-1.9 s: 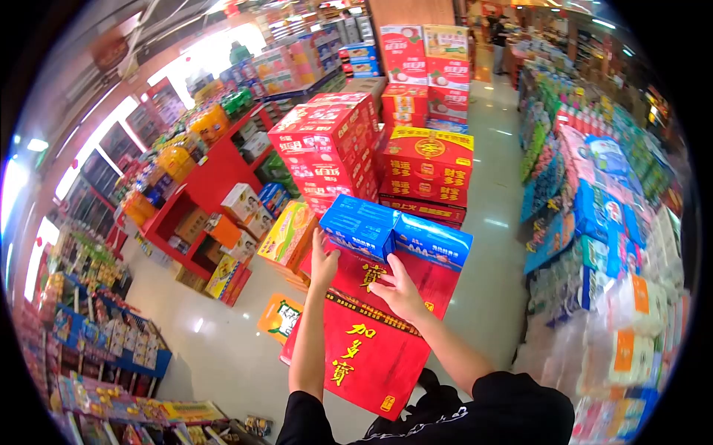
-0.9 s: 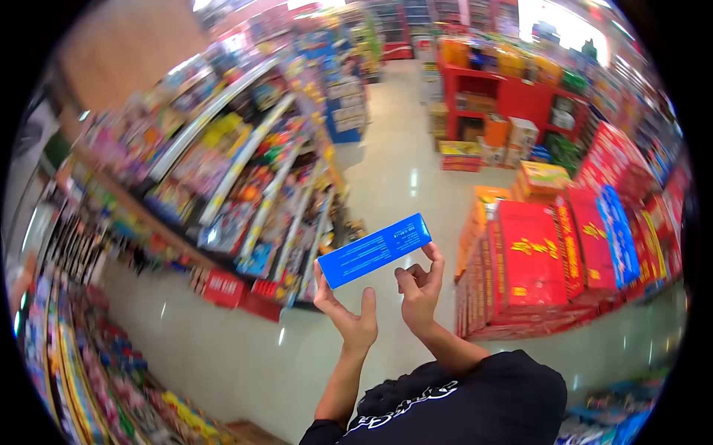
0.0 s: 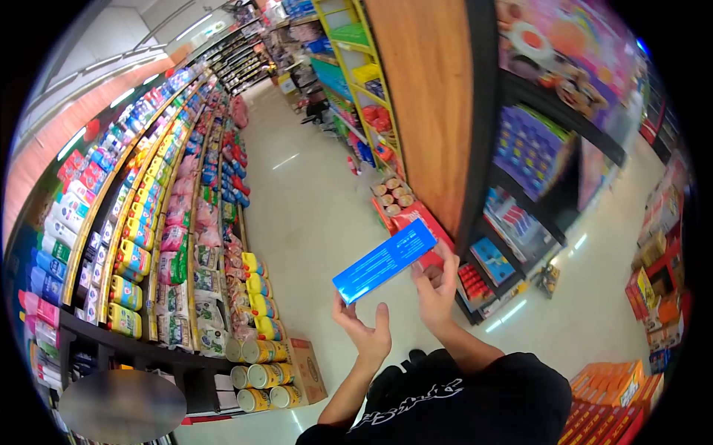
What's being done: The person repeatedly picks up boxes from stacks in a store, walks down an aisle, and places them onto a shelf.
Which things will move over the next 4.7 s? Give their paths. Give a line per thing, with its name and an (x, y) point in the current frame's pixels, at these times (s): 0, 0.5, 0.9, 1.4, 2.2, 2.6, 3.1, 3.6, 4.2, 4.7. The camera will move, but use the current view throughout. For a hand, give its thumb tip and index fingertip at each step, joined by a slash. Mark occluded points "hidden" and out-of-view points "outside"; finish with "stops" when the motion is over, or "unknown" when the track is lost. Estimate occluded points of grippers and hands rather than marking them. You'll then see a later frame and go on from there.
blue mosquito repellent box: (384, 261) (285, 183) (284, 142) (277, 105) (300, 69) (320, 48) (330, 49) (331, 48) (331, 48) hidden
left hand: (381, 307)/(341, 292) (284, 197)/(257, 199) (273, 145)/(255, 143) (271, 109)/(259, 108) (286, 72)/(285, 68) (305, 51)/(306, 46) (316, 50)/(319, 45) (302, 57)/(304, 52) (276, 121)/(278, 123) (287, 143)/(289, 147)
right hand: (413, 274)/(437, 241) (296, 184)/(307, 161) (289, 142)/(302, 129) (281, 105)/(292, 95) (293, 71)/(299, 63) (311, 53)/(318, 49) (318, 49)/(326, 47) (310, 58)/(318, 54) (276, 115)/(278, 116) (274, 134)/(280, 137)

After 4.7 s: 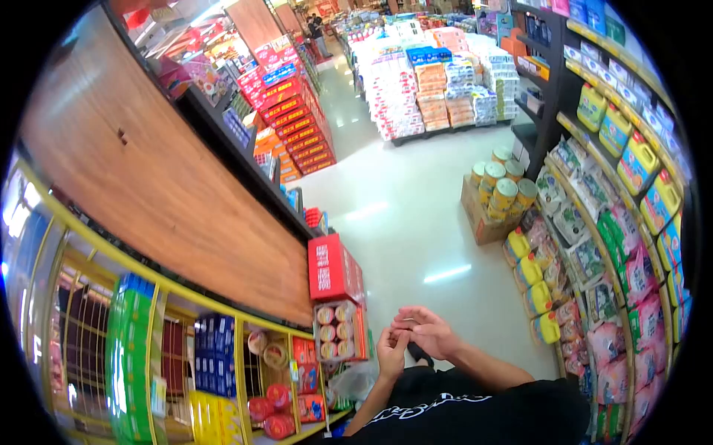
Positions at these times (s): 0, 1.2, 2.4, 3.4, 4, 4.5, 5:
blue mosquito repellent box: (285, 70) (285, 70) (285, 70) (285, 70) (286, 70) (288, 73) (297, 83)
left hand: (405, 332)/(403, 327) (339, 122)/(349, 120) (317, 84)/(321, 84) (299, 67)/(300, 65) (281, 70)/(276, 68) (284, 74)/(278, 75) (301, 78)/(299, 81)
right hand: (416, 329)/(402, 312) (349, 109)/(341, 110) (311, 68)/(307, 70) (293, 63)/(291, 67) (291, 66)/(292, 61) (292, 64)/(291, 63) (294, 74)/(289, 75)

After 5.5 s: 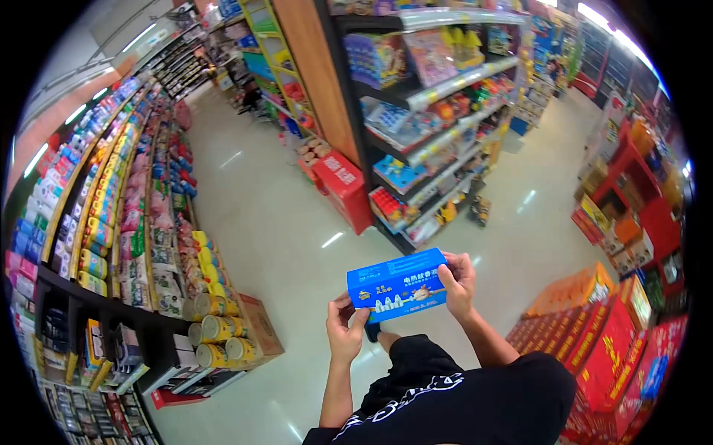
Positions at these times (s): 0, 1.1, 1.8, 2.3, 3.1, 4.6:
blue mosquito repellent box: (399, 286) (222, 141) (215, 106) (216, 82) (239, 30) (238, 32)
left hand: (366, 309)/(354, 300) (209, 152)/(208, 154) (212, 117)/(210, 121) (213, 92)/(211, 93) (241, 38)/(240, 33) (218, 100)/(220, 100)
right hand: (440, 267)/(444, 262) (236, 131)/(241, 131) (219, 96)/(225, 96) (221, 80)/(227, 75) (245, 36)/(249, 29) (221, 102)/(224, 103)

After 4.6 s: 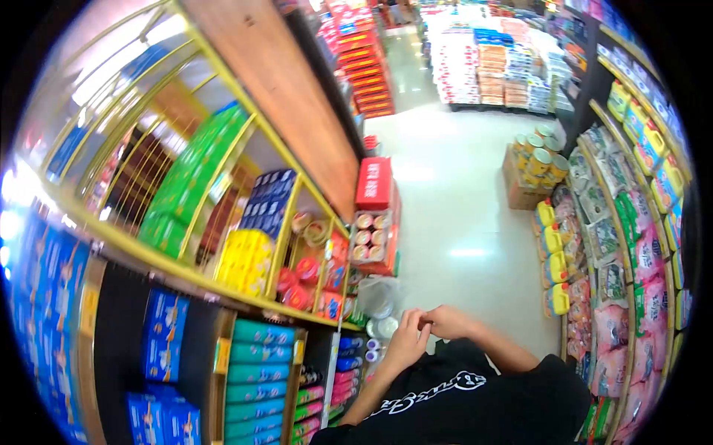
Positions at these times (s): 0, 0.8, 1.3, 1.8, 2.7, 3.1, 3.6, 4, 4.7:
left hand: (427, 326)/(423, 314) (445, 142)/(441, 139) (426, 97)/(422, 99) (403, 79)/(398, 82) (372, 48)/(370, 54) (359, 43)/(356, 48) (345, 27)/(339, 29) (344, 28)/(340, 30) (363, 23)/(360, 22)
right hand: (422, 328)/(417, 326) (435, 153)/(436, 155) (432, 89)/(438, 95) (409, 65)/(414, 70) (387, 49)/(390, 50) (372, 35)/(373, 33) (358, 26)/(359, 26) (354, 26)/(356, 25) (357, 23)/(353, 23)

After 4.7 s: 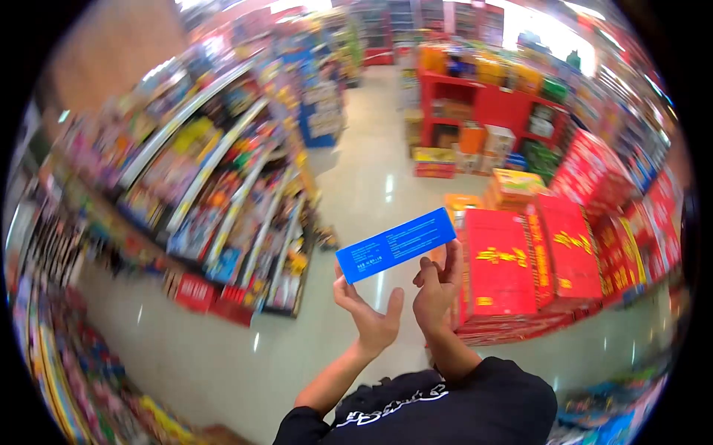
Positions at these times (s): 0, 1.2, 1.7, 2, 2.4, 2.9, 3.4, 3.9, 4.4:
blue mosquito repellent box: (396, 245) (116, 332) (91, 313) (90, 293) (82, 279) (77, 261) (76, 234) (81, 215) (84, 213)
left hand: (400, 291)/(348, 274) (124, 342)/(117, 351) (89, 322)/(85, 325) (85, 298)/(81, 301) (80, 288)/(78, 290) (74, 267)/(71, 267) (72, 240)/(70, 239) (78, 218)/(77, 215) (82, 216)/(83, 213)
right hand: (426, 260)/(450, 237) (118, 317)/(115, 311) (96, 306)/(98, 302) (97, 289)/(98, 286) (85, 271)/(85, 268) (81, 259)/(81, 257) (81, 235)/(81, 233) (82, 219)/(82, 218) (82, 217)/(83, 216)

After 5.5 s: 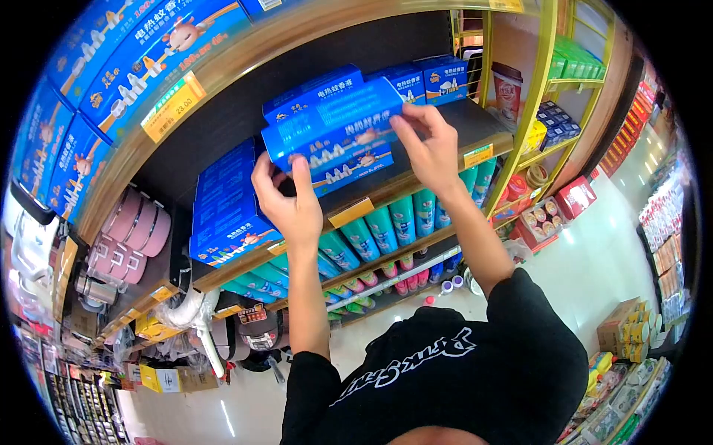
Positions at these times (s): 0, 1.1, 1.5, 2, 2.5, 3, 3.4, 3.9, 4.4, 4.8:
left hand: (301, 160)/(276, 151) (360, 200)/(311, 180) (589, 293)/(594, 278) (591, 313)/(592, 303) (640, 277)/(640, 271) (656, 273)/(653, 269) (664, 250)/(659, 245) (684, 237)/(683, 234) (684, 239)/(681, 236) unknown
right hand: (395, 121)/(400, 110) (420, 203)/(432, 171) (544, 331)/(550, 317) (613, 318)/(616, 307) (644, 287)/(645, 286) (660, 289)/(659, 293) (676, 260)/(675, 262) unknown

